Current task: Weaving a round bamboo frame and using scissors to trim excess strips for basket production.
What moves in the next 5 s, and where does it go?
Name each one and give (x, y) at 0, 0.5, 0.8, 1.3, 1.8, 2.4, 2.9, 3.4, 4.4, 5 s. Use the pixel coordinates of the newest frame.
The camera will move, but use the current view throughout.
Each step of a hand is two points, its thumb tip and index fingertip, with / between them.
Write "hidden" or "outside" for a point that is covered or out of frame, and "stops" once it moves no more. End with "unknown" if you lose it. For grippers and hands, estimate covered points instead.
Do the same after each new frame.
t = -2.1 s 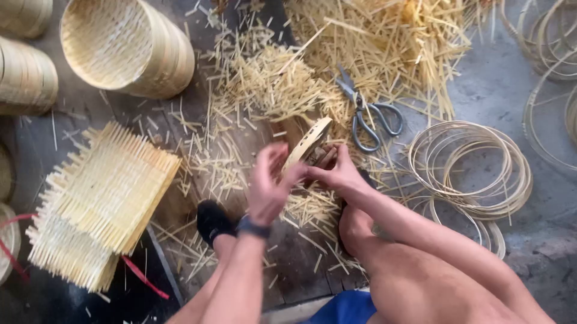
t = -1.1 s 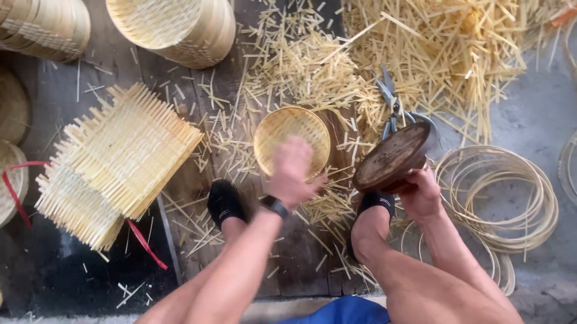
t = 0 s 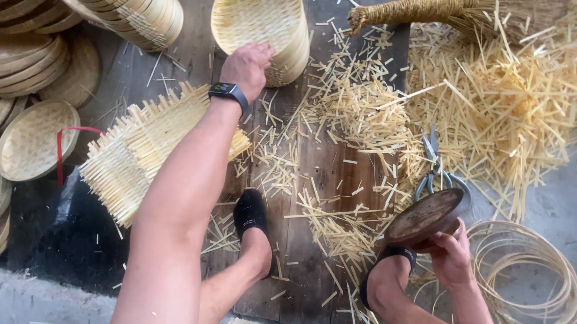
round woven bamboo basket: (256, 18) (257, 34) stops
dark round wooden mold: (425, 217) (378, 197) (355, 182) (356, 177) hidden hidden hidden hidden hidden hidden
woven bamboo mat: (171, 131) (171, 131) (171, 131) (167, 121) (368, 179) (362, 178) (359, 182) stops
thin bamboo hoop: hidden hidden hidden hidden hidden hidden (533, 259) (473, 227) (394, 244) (369, 196)
left hand: (267, 62)/(274, 49) (341, 178)/(344, 176) (256, 152)/(261, 139) (183, 127)/(185, 133) (355, 223)/(357, 208) (320, 178)/(319, 172) (297, 157)/(274, 141) (444, 229)/(462, 202) (354, 154)/(370, 190) (331, 144)/(317, 163)
right hand: (440, 234)/(442, 216) (419, 193)/(398, 187) (383, 196)/(379, 190) (408, 189)/(401, 189) (394, 193)/(399, 183) (400, 192)/(416, 184) (505, 282)/(504, 281) (515, 257)/(508, 245) (388, 201)/(400, 184) (443, 164)/(454, 193)

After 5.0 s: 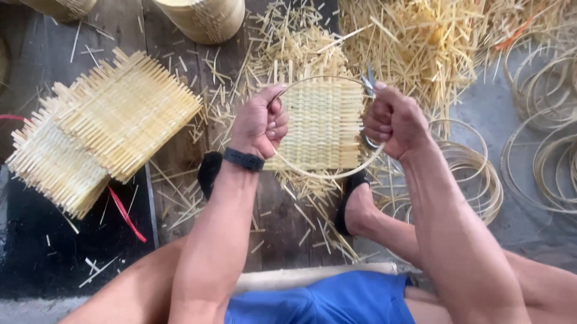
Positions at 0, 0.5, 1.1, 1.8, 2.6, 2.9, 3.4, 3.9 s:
woven bamboo mat: (314, 124) (314, 124) (314, 124) (314, 124) (328, 112) (329, 114) (326, 120) (319, 127)
thin bamboo hoop: (323, 127) (312, 124) (312, 131) (313, 135) (323, 124) (323, 127) (323, 130) (316, 136)
left hand: (281, 84)/(270, 105) (275, 123)/(271, 110) (276, 134)/(272, 129) (277, 139)/(272, 135) (315, 88)/(319, 91) (317, 92)/(316, 91) (319, 90)/(320, 94) (317, 94)/(308, 105)
right hand: (379, 84)/(391, 108) (348, 122)/(353, 118) (350, 122)/(354, 119) (349, 131)/(353, 128) (294, 162)/(294, 132) (295, 158)/(295, 135) (336, 93)/(327, 92) (324, 97)/(325, 106)

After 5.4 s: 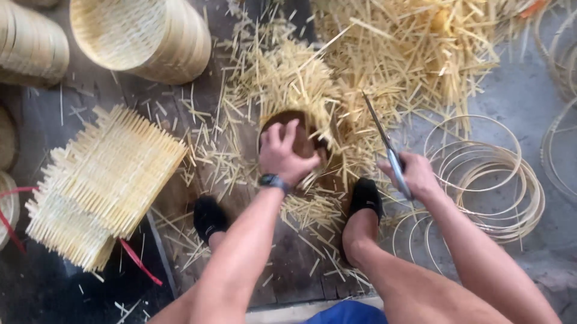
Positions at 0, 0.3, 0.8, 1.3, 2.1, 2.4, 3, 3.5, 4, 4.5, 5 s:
dark round wooden mold: (294, 142) (298, 144) (303, 145) (308, 147) (303, 152) (302, 150) (307, 157) (302, 156) (299, 158) (299, 155) (297, 152)
woven bamboo mat: (302, 106) (298, 111) (300, 112) (306, 113) (300, 119) (269, 136) (281, 128) (275, 131) (281, 124) (288, 120) (286, 120)
large metal scissors: (390, 153) (369, 159) (372, 144) (362, 136) (362, 138) (367, 134) (350, 133) (348, 134) (354, 138) stops
left hand: (318, 157)/(297, 124) (325, 150)/(284, 126) (327, 155)/(290, 126) (330, 165)/(303, 128) (321, 167)/(299, 125) (324, 168)/(288, 129) (308, 185)/(322, 137) (321, 172)/(306, 129) (312, 184)/(324, 146) (318, 172)/(284, 131) (321, 170)/(299, 132)
right hand: (376, 175)/(393, 172) (367, 179)/(389, 160) (375, 156)/(393, 152) (365, 150)/(389, 133) (362, 150)/(388, 135) (379, 143)/(396, 137) (360, 144)/(382, 127) (356, 144)/(378, 133) (376, 143)/(385, 140) (379, 141)/(388, 139) (373, 147)/(387, 138)

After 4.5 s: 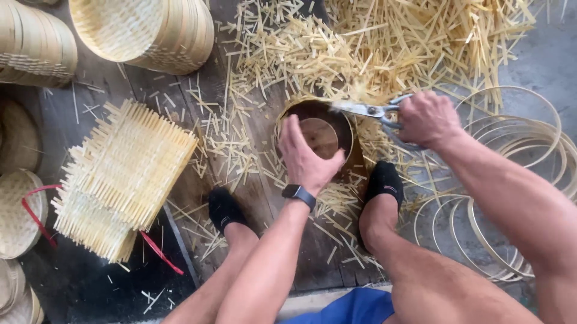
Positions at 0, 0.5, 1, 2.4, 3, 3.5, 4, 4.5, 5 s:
dark round wooden mold: (316, 136) (313, 133) (320, 137) (316, 139) (325, 146) (340, 144) (341, 145) (343, 136) (337, 137)
thin bamboo hoop: hidden hidden hidden (316, 137) (324, 145) (340, 141) (340, 144) (342, 137) (336, 137)
large metal scissors: (377, 112) (376, 109) (388, 104) (436, 90) (411, 74) stops
left hand: (337, 153)/(299, 111) (340, 151)/(315, 111) (333, 164)/(336, 123) (303, 130)/(271, 118) (302, 113)/(290, 106) (344, 99)/(338, 101) (306, 141)/(305, 140) (302, 146)/(318, 150) (312, 158)/(313, 156)
right hand: (404, 115)/(415, 112) (397, 123)/(413, 111) (400, 120)/(421, 112) (416, 96)/(430, 97) (396, 97)/(421, 99) (376, 127)/(378, 129) (378, 147)/(374, 147) (372, 156)/(366, 153) (369, 153)/(371, 154)

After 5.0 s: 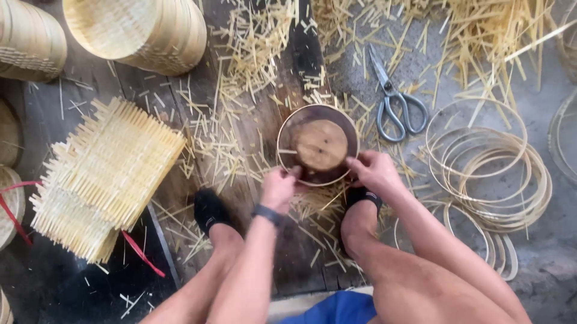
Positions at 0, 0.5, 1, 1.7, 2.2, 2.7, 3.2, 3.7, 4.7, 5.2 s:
dark round wooden mold: (318, 145) (319, 134) (383, 122) (384, 129) (377, 131) (320, 135) (288, 139) (288, 139) hidden hidden
woven bamboo mat: hidden (309, 115) (295, 132) (111, 4) (104, 0) (126, 22) stops
thin bamboo hoop: (318, 145) (312, 125) (295, 132) (111, 4) (104, 0) (121, 18) stops
woven bamboo mat: (119, 163) (119, 163) (119, 163) (119, 163) (119, 163) (119, 163) (124, 162) (196, 139) (299, 130) (277, 142)
thin bamboo hoop: hidden hidden (481, 137) (481, 137) (481, 137) (481, 137) (481, 137) (481, 137) (481, 137) (431, 136)
left hand: (295, 164)/(297, 163) (290, 136)/(296, 125) (262, 155)/(270, 151) (144, 35)/(156, 35) (142, 38)/(151, 39) (285, 128)/(284, 130) (162, 178)/(144, 160) (222, 165)/(219, 172) (264, 141)/(245, 130) (355, 165)/(348, 128)
right hand: (348, 161)/(350, 163) (314, 157)/(336, 122) (403, 132)/(406, 106) (400, 137)/(407, 113) (393, 138)/(401, 113) (362, 119)/(338, 116) (342, 148)/(339, 150) (352, 120)/(332, 129) (414, 141)/(434, 127) (461, 154)/(464, 131)

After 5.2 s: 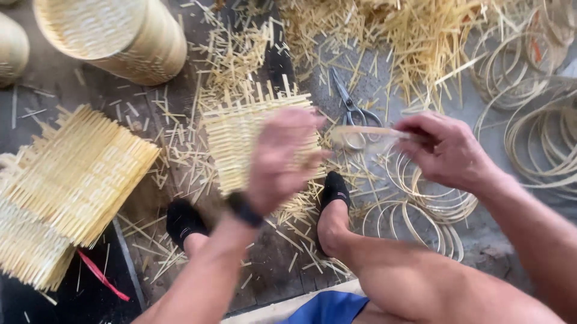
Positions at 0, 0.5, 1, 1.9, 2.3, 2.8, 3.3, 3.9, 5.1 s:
woven bamboo mat: (257, 142) (257, 142) (257, 142) (257, 142) (257, 142) (257, 142) (257, 142) (257, 142) (262, 123)
thin bamboo hoop: (374, 135) (340, 228) (313, 202) (273, 141) (260, 130) (266, 139) (269, 142) (272, 143) (272, 135)
left hand: (324, 149)/(318, 117) (239, 112)/(278, 177) (236, 124)/(268, 166) (197, 121)/(210, 138) (195, 126)/(207, 125) (229, 149)/(224, 147) (233, 148)/(226, 148) (235, 150)/(233, 150) (253, 96)/(259, 99)
right hand: (397, 145)/(396, 128) (282, 181)/(285, 176) (266, 162)/(260, 139) (321, 96)/(320, 125) (306, 110)/(302, 115) (300, 130)/(303, 126) (301, 131)/(307, 126) (306, 135)/(311, 131) (273, 106)/(263, 94)

